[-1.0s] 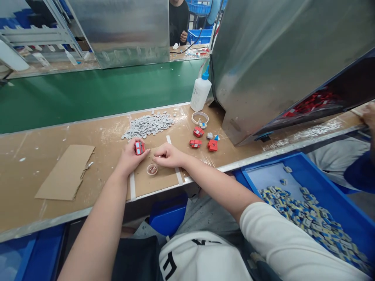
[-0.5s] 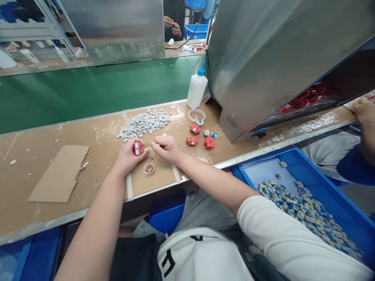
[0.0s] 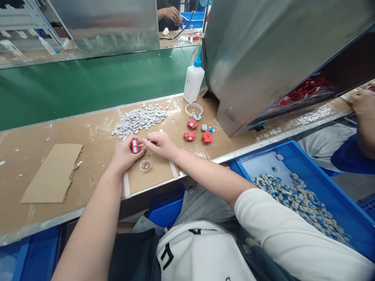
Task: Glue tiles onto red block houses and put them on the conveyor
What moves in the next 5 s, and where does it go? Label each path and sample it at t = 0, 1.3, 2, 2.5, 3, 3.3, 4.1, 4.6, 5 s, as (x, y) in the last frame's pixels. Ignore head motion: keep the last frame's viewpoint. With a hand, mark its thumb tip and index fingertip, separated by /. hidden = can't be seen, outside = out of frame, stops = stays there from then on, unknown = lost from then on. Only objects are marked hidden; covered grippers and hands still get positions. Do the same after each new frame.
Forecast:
red block house: (135, 145) (124, 139) (127, 138) (129, 137) (135, 140) stops
thin glue applicator stick: (142, 142) (146, 161) stops
small gray tile: hidden hidden hidden (141, 129) (137, 135) stops
left hand: (145, 149)/(140, 144) (136, 142)/(129, 139) unknown
right hand: (142, 140)/(156, 145) (146, 131)/(148, 135) unknown

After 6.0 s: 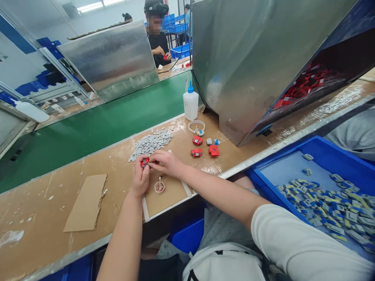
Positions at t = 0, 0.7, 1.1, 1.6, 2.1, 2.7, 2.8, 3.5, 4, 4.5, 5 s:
thin glue applicator stick: (160, 183) (160, 183) (160, 183) (160, 183) (159, 183) (160, 178) (154, 167) (150, 163) (157, 176) (159, 181) (150, 162)
left hand: (147, 165)/(147, 157) (147, 165)/(146, 157) (150, 165)/(148, 158) (135, 165)/(137, 159) (138, 158)/(140, 158) (144, 160)/(149, 164) stops
right hand: (150, 164)/(150, 166) (150, 166)/(148, 165) (151, 164)/(152, 165) (155, 178)/(168, 175) (157, 182)/(166, 181) (157, 172)/(167, 171) (155, 160)/(166, 164) (150, 165)/(160, 169) (155, 170)/(165, 171) (160, 181)/(167, 178) (151, 162)/(163, 165)

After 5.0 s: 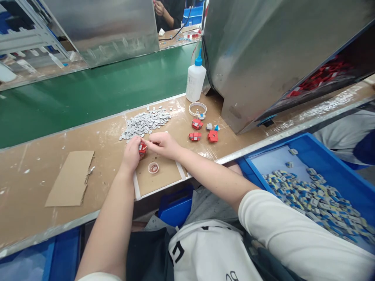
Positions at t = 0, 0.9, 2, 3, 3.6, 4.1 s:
red block house: (142, 149) (142, 149) (140, 148) (140, 148) (130, 142) (133, 139)
thin glue applicator stick: (144, 141) (147, 144) (143, 141) (143, 140) (153, 163) (153, 163)
left hand: (140, 139)/(144, 145) (140, 139)/(145, 145) (138, 138)/(142, 144) (139, 138)/(143, 145) (129, 135)/(132, 136) (130, 135)/(131, 132)
right hand: (145, 141)/(158, 146) (149, 138)/(161, 143) (145, 138)/(159, 144) (144, 138)/(156, 145) (160, 133)/(170, 139) (203, 130)/(205, 127)

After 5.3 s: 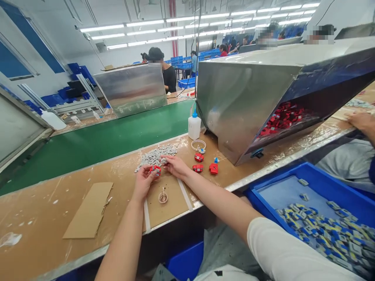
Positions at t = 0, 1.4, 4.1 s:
red block house: (155, 171) (153, 168) (183, 253)
gray, blue and yellow block piece: (163, 162) (155, 163) (187, 236)
left hand: (157, 170)/(152, 168) (153, 167)/(147, 168) (196, 255)/(171, 247)
right hand: (164, 157)/(161, 156) (154, 176)/(150, 157) (180, 263)/(193, 238)

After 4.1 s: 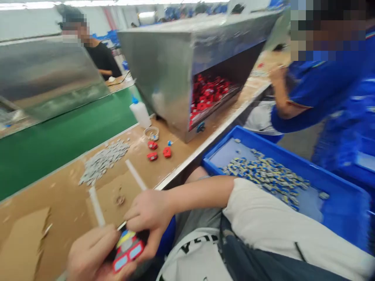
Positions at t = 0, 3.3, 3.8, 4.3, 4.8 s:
red block house: (128, 252) (157, 221) (182, 186) (161, 207) (106, 234)
gray, blue and yellow block piece: (125, 237) (158, 213) (159, 206) (161, 199) (105, 224)
handful of gray, blue and yellow block pieces: hidden (255, 169) (268, 159) (158, 142) (154, 141)
left hand: (133, 251)/(115, 254) (163, 222)/(158, 205) (190, 191)/(182, 179) (169, 211)/(163, 195) (112, 232)/(103, 217)
right hand: (129, 262)/(142, 231) (250, 168)/(254, 164) (259, 155)/(263, 154) (156, 149)/(156, 141) (151, 147)/(147, 137)

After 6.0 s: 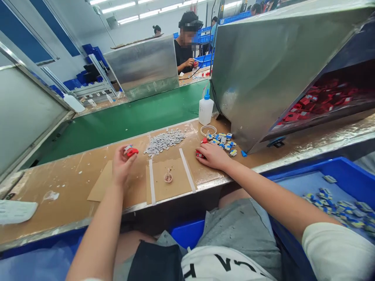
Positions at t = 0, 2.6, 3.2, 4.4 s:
red block house: (131, 151) (193, 214) (196, 198) (162, 195)
gray, blue and yellow block piece: (127, 148) (189, 201) (194, 186) (160, 183)
left hand: (136, 154)/(130, 147) (211, 222)/(191, 199) (198, 198)/(200, 183) (169, 208)/(157, 184)
right hand: (197, 157)/(197, 152) (180, 252)/(162, 188) (186, 224)/(169, 175) (185, 200)/(180, 163)

